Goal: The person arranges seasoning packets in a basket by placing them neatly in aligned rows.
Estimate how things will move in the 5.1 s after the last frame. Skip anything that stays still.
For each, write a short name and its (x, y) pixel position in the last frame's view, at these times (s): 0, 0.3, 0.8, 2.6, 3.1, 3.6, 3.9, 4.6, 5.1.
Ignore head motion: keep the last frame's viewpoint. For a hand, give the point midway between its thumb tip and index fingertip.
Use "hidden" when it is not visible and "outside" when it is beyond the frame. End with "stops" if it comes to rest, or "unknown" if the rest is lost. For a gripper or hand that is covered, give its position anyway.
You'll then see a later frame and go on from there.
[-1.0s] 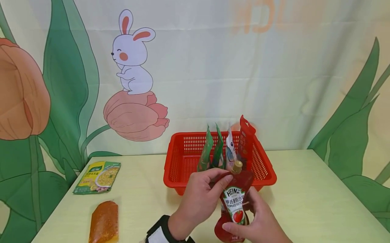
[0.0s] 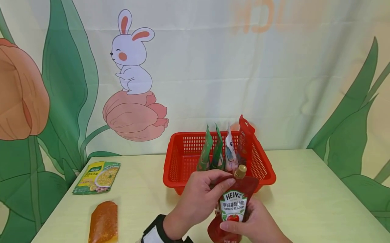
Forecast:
red Heinz ketchup pouch: (233, 207) (232, 205) (227, 201) (233, 173) (231, 169) (224, 166) (220, 166) (210, 181) (204, 177)
left hand: (227, 172) (225, 171) (221, 165) (229, 163) (224, 161) (217, 163) (215, 165) (207, 163) (202, 158)
right hand: (217, 194) (216, 192) (212, 187) unknown

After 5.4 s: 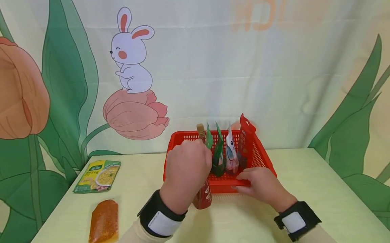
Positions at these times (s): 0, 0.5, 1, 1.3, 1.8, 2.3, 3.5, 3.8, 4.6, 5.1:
red Heinz ketchup pouch: (203, 173) (200, 161) (196, 151) (195, 149) (195, 151) (192, 152) (190, 156) stops
left hand: (200, 153) (196, 143) (195, 130) (193, 129) (193, 132) (189, 135) (188, 140) (186, 139) (120, 160) (100, 172)

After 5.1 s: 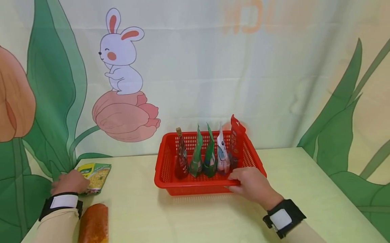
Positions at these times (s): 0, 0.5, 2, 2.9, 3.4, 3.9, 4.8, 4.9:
yellow-green corn soup packet: (93, 178) (91, 178) (97, 166) (119, 158) (133, 159) (133, 159) (146, 158) (149, 159)
left hand: (90, 176) (87, 178) (98, 170) (117, 162) (128, 163) (128, 163) (141, 162) (142, 162)

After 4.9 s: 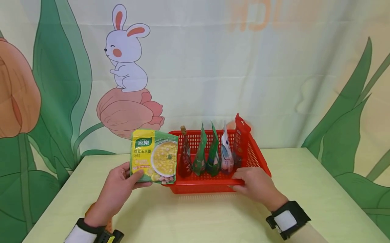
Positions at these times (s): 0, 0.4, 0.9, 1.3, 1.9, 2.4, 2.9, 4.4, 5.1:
yellow-green corn soup packet: (154, 157) (162, 160) (177, 163) (183, 166) (195, 170) (202, 172) (207, 174) stops
left hand: (146, 160) (153, 163) (165, 165) (171, 168) (181, 173) (188, 173) (192, 175) stops
right hand: (223, 178) (223, 178) (220, 177) (219, 176) (219, 177) (220, 176) (227, 161) (207, 180) (206, 179)

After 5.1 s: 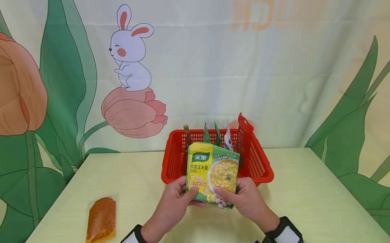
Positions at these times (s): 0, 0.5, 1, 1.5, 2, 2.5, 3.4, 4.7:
yellow-green corn soup packet: (212, 175) (213, 174) (213, 174) (214, 172) (215, 171) (215, 170) (216, 169) (218, 164)
left hand: (196, 176) (196, 175) (197, 174) (198, 173) (195, 170) (194, 165) (194, 162) (203, 159)
right hand: (209, 178) (209, 177) (209, 178) (210, 176) (210, 174) (209, 174) (208, 174) (209, 170)

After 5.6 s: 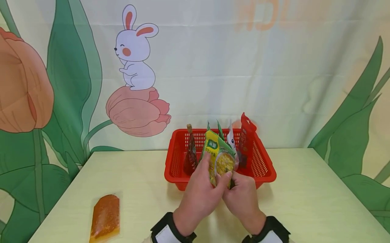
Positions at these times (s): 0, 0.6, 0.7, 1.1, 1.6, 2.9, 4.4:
yellow-green corn soup packet: (218, 161) (217, 161) (218, 161) (217, 160) (217, 160) (212, 162) (202, 159)
left hand: (213, 156) (218, 156) (218, 156) (216, 155) (214, 154) (210, 155) (200, 154)
right hand: (210, 170) (210, 170) (210, 170) (208, 172) (207, 171) (201, 179) (209, 181)

